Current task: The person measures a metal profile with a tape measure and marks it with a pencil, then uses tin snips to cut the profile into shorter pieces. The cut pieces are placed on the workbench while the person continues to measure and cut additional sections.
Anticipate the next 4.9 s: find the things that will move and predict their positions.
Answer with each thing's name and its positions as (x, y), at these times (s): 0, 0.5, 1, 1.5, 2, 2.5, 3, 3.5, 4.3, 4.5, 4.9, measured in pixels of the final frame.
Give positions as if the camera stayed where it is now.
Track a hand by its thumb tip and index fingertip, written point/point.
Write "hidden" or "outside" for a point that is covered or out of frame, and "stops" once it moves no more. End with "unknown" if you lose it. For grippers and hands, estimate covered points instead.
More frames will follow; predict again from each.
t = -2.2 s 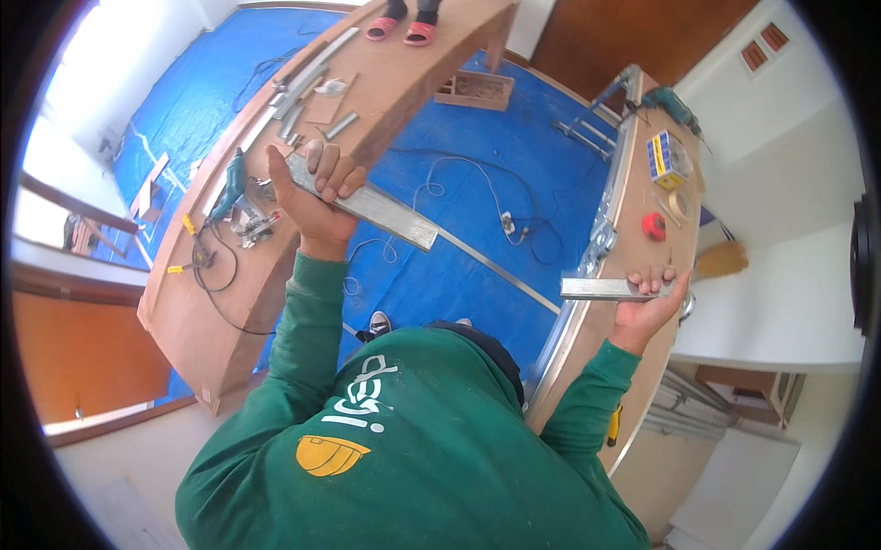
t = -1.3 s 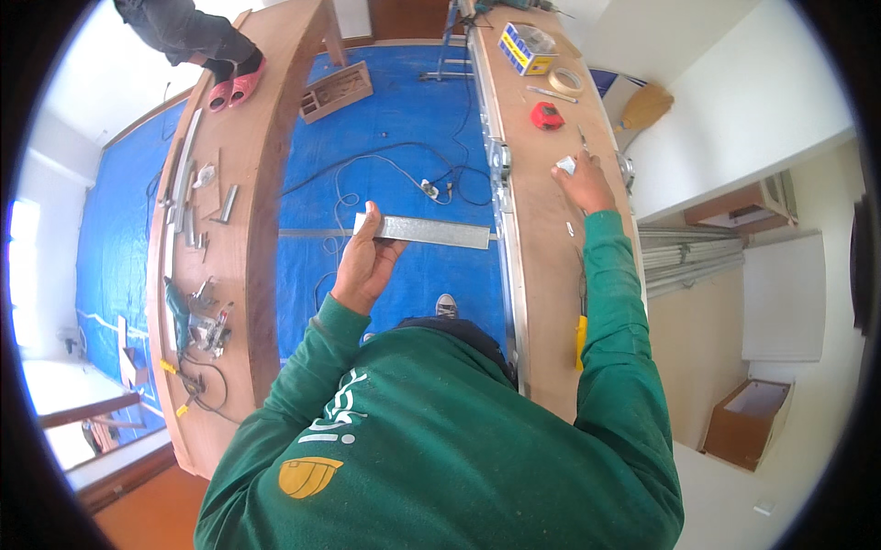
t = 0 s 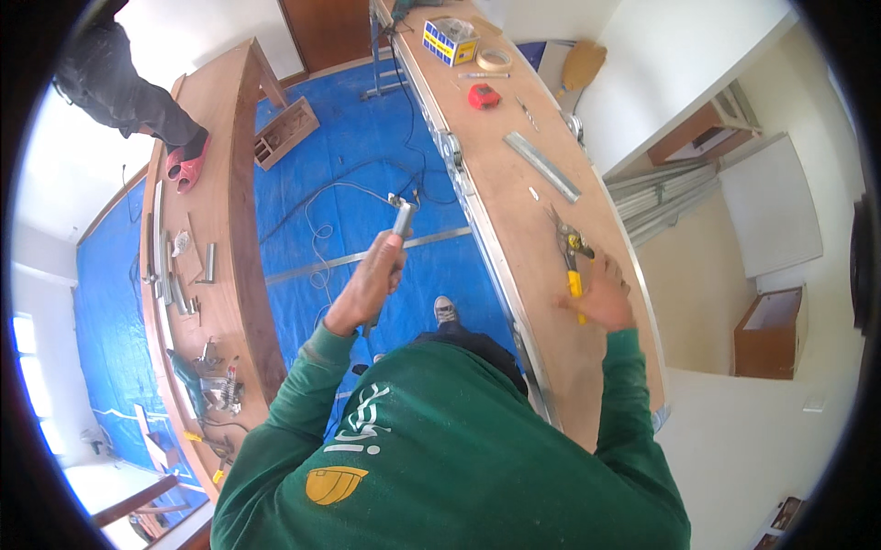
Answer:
longer metal profile: (392, 250) (389, 219) (362, 233) (372, 237) (393, 248) (342, 263) (342, 244) (354, 243) (322, 272) (301, 261) (272, 240)
yellow-handled tin snips: (571, 254) (503, 264) (385, 280) (396, 290) (418, 291) (401, 278) (366, 280) (369, 279) (393, 268) (370, 272) (341, 304)
left hand: (396, 241)/(408, 243) (390, 214)/(390, 206) (368, 224)/(367, 225) (386, 224)/(377, 225) (410, 238)/(395, 230) (358, 224)/(355, 229) (354, 250)/(345, 222) (364, 253)/(352, 223) (299, 228)/(326, 224) (247, 229)/(276, 219) (209, 228)/(232, 223)
right hand: (557, 294)/(603, 246) (506, 305)/(507, 269) (428, 306)/(421, 267) (428, 318)/(424, 271) (434, 313)/(440, 294) (417, 306)/(421, 296) (403, 315)/(413, 283) (404, 315)/(418, 283) (414, 304)/(421, 290) (414, 306)/(421, 284) (396, 334)/(400, 301)

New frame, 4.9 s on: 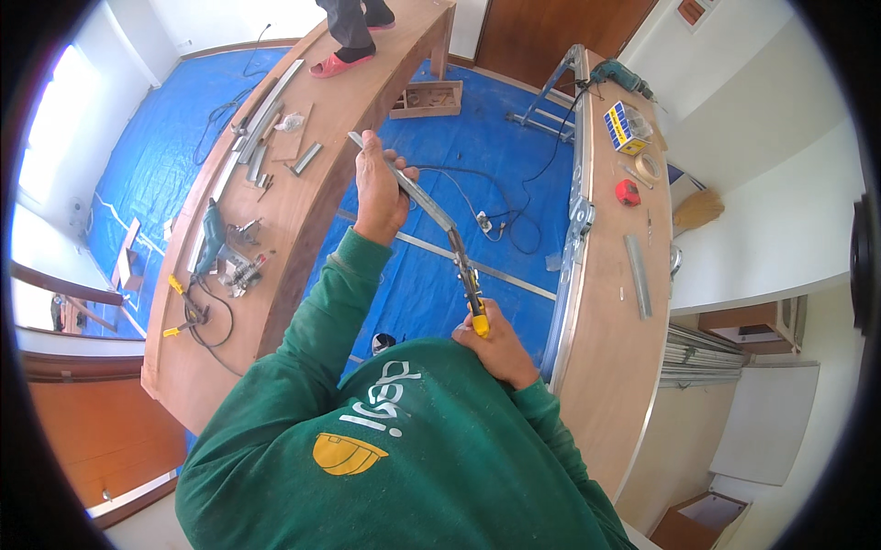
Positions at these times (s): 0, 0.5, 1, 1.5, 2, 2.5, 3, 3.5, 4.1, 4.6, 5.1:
longer metal profile: (407, 184) (408, 190) (409, 189) (409, 189) (402, 182) (424, 176) (446, 196) (477, 278) (490, 283) (476, 265) (395, 225)
yellow-handled tin snips: (469, 283) (473, 272) (470, 274) (469, 275) (475, 287) (482, 278) (479, 311) (466, 328) (470, 329) (488, 326) (611, 327)
left hand: (362, 131)/(382, 143) (358, 147)/(373, 155) (360, 150)/(365, 156) (364, 148)/(371, 153) (347, 132)/(363, 134) (380, 121)/(387, 137) (488, 157)/(486, 177) (541, 276)/(516, 294) (539, 287)/(543, 275) (515, 269)/(519, 245) (410, 191)/(394, 178)
right hand: (454, 333)/(470, 308) (449, 315)/(471, 299) (443, 316)/(465, 302) (448, 313)/(467, 303) (452, 333)/(471, 308) (451, 323)/(481, 291) (477, 367)/(479, 322) (479, 386)/(469, 332) (475, 383)/(469, 342) (486, 376)/(493, 359) (585, 360)/(622, 339)

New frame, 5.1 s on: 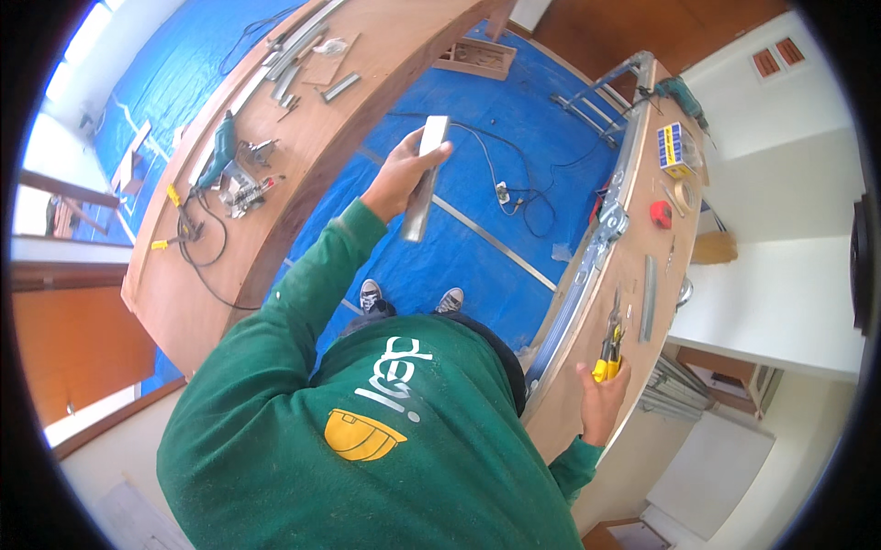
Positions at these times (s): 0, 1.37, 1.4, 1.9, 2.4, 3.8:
longer metal profile: (425, 179) (398, 253) (396, 259) (359, 317) (367, 332) (615, 274)
yellow-handled tin snips: (611, 342) (598, 372) stops
left hand: (453, 148)/(436, 129) (374, 244)/(352, 198) (368, 253)/(343, 201) (353, 329)/(347, 325) (363, 355)/(346, 336) (591, 290)/(618, 279)
right hand: (578, 367)/(617, 356) (406, 299)/(411, 296) (411, 302)/(416, 298) (368, 373)/(348, 329) (487, 424)/(471, 383) (654, 254)/(663, 256)

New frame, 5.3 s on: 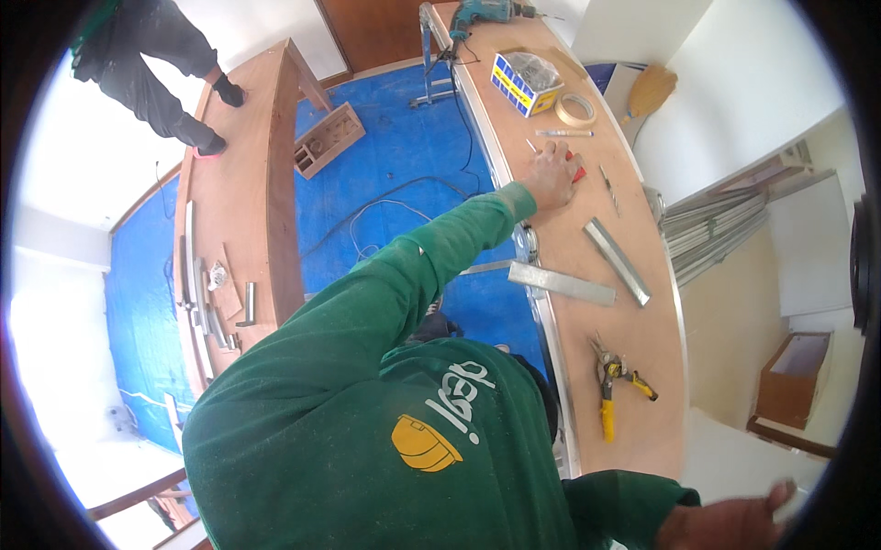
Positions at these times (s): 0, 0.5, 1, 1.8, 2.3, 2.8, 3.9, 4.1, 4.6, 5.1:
orange pencil: hidden hidden hidden (338, 118) (338, 118) (345, 122) (338, 101) (384, 98) (663, 266) (652, 285)
left hand: (575, 193)/(578, 162) (441, 268)/(439, 228) (293, 191)/(286, 179) (279, 102)/(272, 93) (273, 106)/(265, 95) (274, 103)/(269, 92) (334, 259)/(336, 247) (353, 278)/(358, 265) (540, 237)/(563, 210) (519, 293)/(538, 265)

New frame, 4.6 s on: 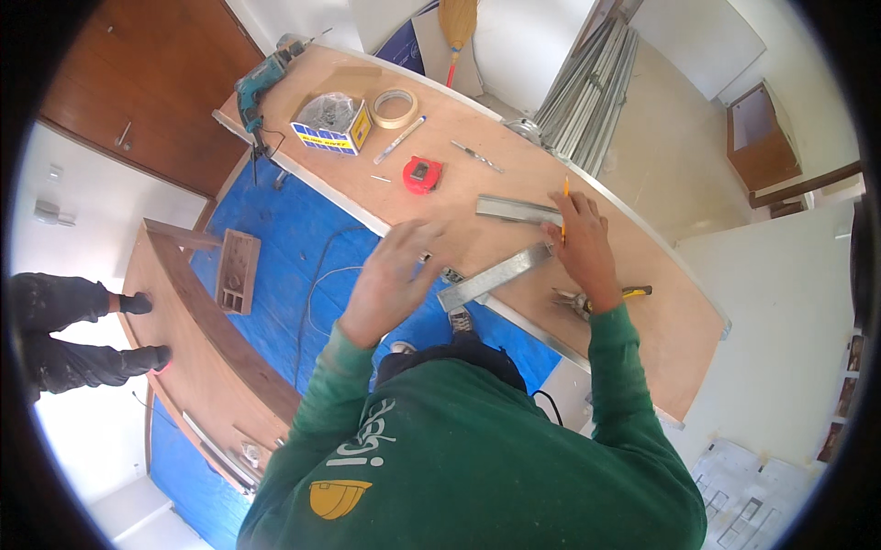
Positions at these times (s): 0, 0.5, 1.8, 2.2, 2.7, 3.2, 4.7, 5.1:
red tape measure: (421, 175) (421, 175) (430, 168) (518, 346) (442, 326) (415, 301) (411, 285) (415, 276)
orange pencil: (564, 209) (571, 215) (632, 225) (618, 357) (584, 309) (580, 267) (581, 278) (568, 279)
left hand: (440, 263)/(440, 224) (462, 314)/(459, 282) (447, 169)/(433, 150) (559, 353)/(519, 327) (471, 329)/(449, 322) (426, 301)/(413, 299) (421, 292)/(420, 281) (419, 280)/(417, 271)
right hand: (550, 224)/(556, 201) (557, 224)/(561, 206) (577, 209)/(579, 188) (527, 334)/(522, 318) (535, 284)/(524, 274) (542, 241)/(547, 234) (540, 249)/(537, 246) (527, 248)/(520, 235)

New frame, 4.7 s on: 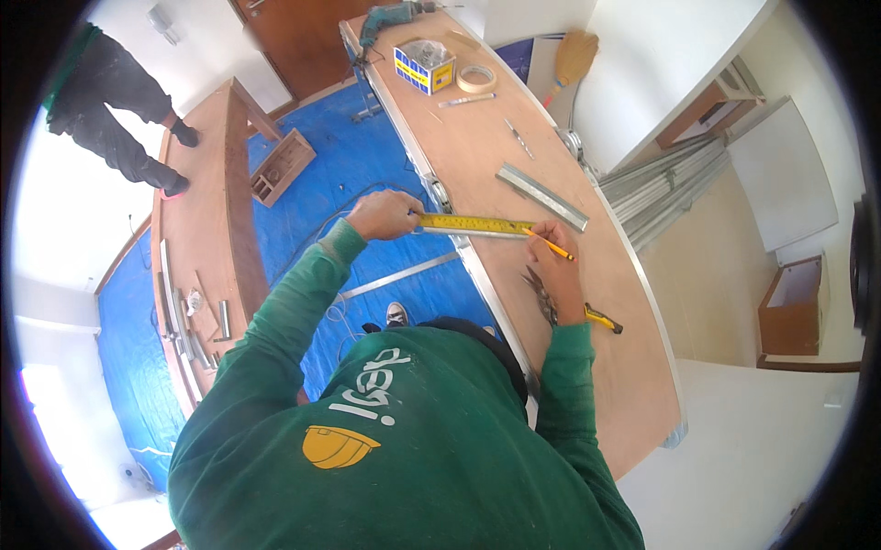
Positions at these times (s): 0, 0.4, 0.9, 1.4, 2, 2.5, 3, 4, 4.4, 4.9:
orange pencil: (549, 245) (534, 239) (545, 235) (552, 240) (555, 245) (550, 242) (536, 240) (525, 238) stops
right hand: (533, 239)/(532, 237) (523, 235)/(522, 223) (529, 237)/(527, 219) (534, 232)/(530, 225) (536, 238)/(536, 231) (534, 236)/(535, 235) (522, 239)/(522, 239) (519, 241)/(518, 238) stops

